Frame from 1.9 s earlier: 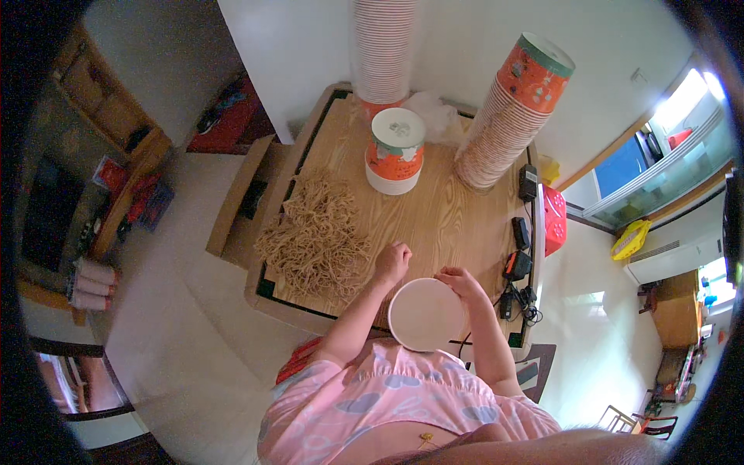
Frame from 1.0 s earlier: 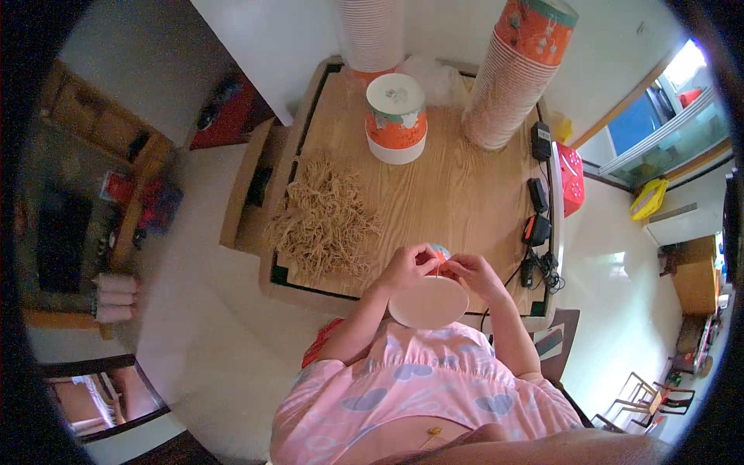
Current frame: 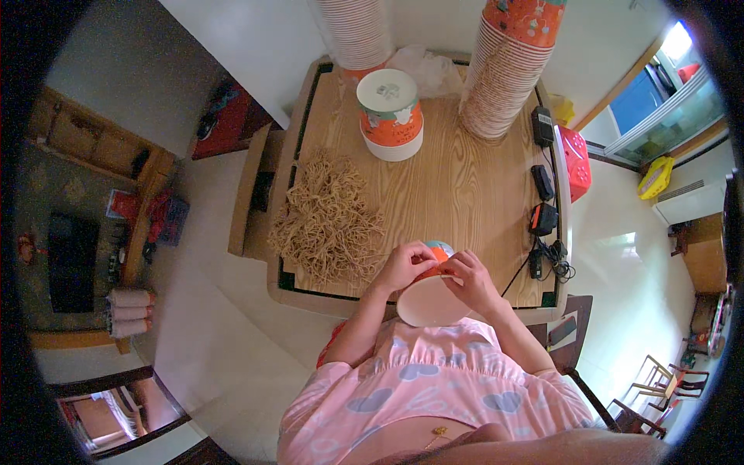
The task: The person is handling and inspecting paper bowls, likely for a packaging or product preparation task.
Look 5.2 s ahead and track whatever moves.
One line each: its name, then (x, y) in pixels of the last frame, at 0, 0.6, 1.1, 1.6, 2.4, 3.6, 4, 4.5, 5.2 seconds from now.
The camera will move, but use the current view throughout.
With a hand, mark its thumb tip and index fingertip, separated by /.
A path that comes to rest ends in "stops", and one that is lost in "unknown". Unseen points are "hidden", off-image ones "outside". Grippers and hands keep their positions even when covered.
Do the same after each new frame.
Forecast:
orange paper bowl with white interior: (434, 294) (433, 294) (431, 294) (433, 294) (433, 294) (447, 257) (435, 272) stops
piece of brown twine: (445, 276) (447, 277) (445, 277) (446, 277) (446, 276) hidden hidden (448, 264) (461, 230)
left hand: (433, 263)/(432, 262) (432, 263)/(431, 260) (432, 266)/(434, 260) (439, 267)/(437, 263) (434, 267)/(434, 262) (418, 250)/(417, 247) (421, 242)/(420, 240) (448, 273)/(435, 274) (459, 262)/(453, 229)
right hand: (450, 278)/(446, 269) (450, 281)/(446, 269) (449, 280)/(452, 269) (451, 279)/(450, 274) (449, 280)/(447, 272) (479, 260)/(478, 255) (440, 314)/(444, 315) (453, 255)/(450, 262) (467, 234)/(466, 234)

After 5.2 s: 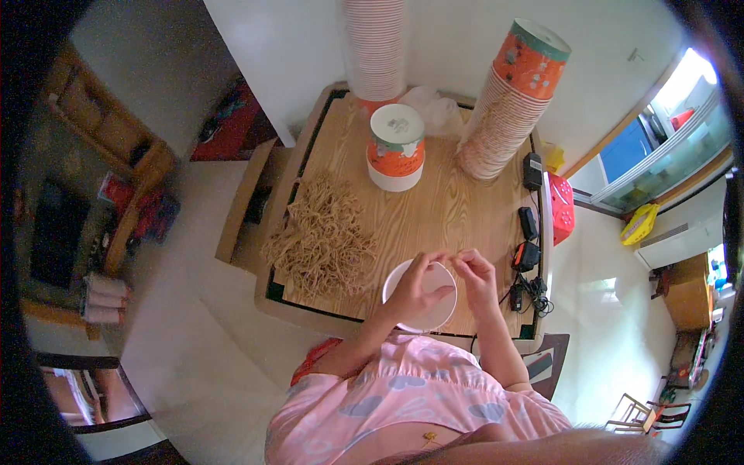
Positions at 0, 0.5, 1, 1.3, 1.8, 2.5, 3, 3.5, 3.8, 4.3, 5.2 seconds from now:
piece of brown twine: (451, 257) (447, 268) (451, 276) (448, 275) (449, 274) (429, 276) (433, 276) (435, 278) hidden hidden (430, 267)
left hand: (447, 286)/(444, 255) (442, 271)/(439, 272) (444, 275)/(442, 273) (441, 277)/(442, 276) (444, 279)/(445, 275) (425, 277)/(424, 281) (422, 269)/(421, 272) (423, 272)/(422, 273) (422, 269)/(420, 270) (420, 266)/(418, 266) (430, 270)/(423, 266)
right hand: (456, 261)/(455, 262) (453, 268)/(453, 271) (468, 258)/(457, 280) (452, 278)/(456, 268) (455, 275)/(456, 277) (444, 273)/(440, 257) (445, 287)/(442, 269) (443, 289)/(442, 272) (443, 267)/(437, 265) (431, 260)/(425, 261) (437, 259)/(438, 258)

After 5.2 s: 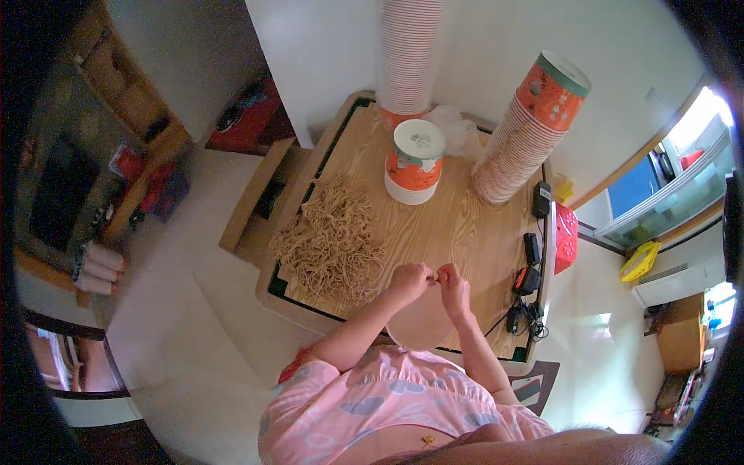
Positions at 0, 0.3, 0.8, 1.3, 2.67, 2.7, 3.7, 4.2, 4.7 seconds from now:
piece of brown twine: (435, 280) (438, 282) (439, 286) (433, 290) (436, 290) (436, 290) (421, 307) stops
right hand: (443, 273)/(444, 273) (445, 274)/(446, 273) (444, 279)/(445, 277) (439, 291)/(444, 285) (443, 286)/(445, 284) stops

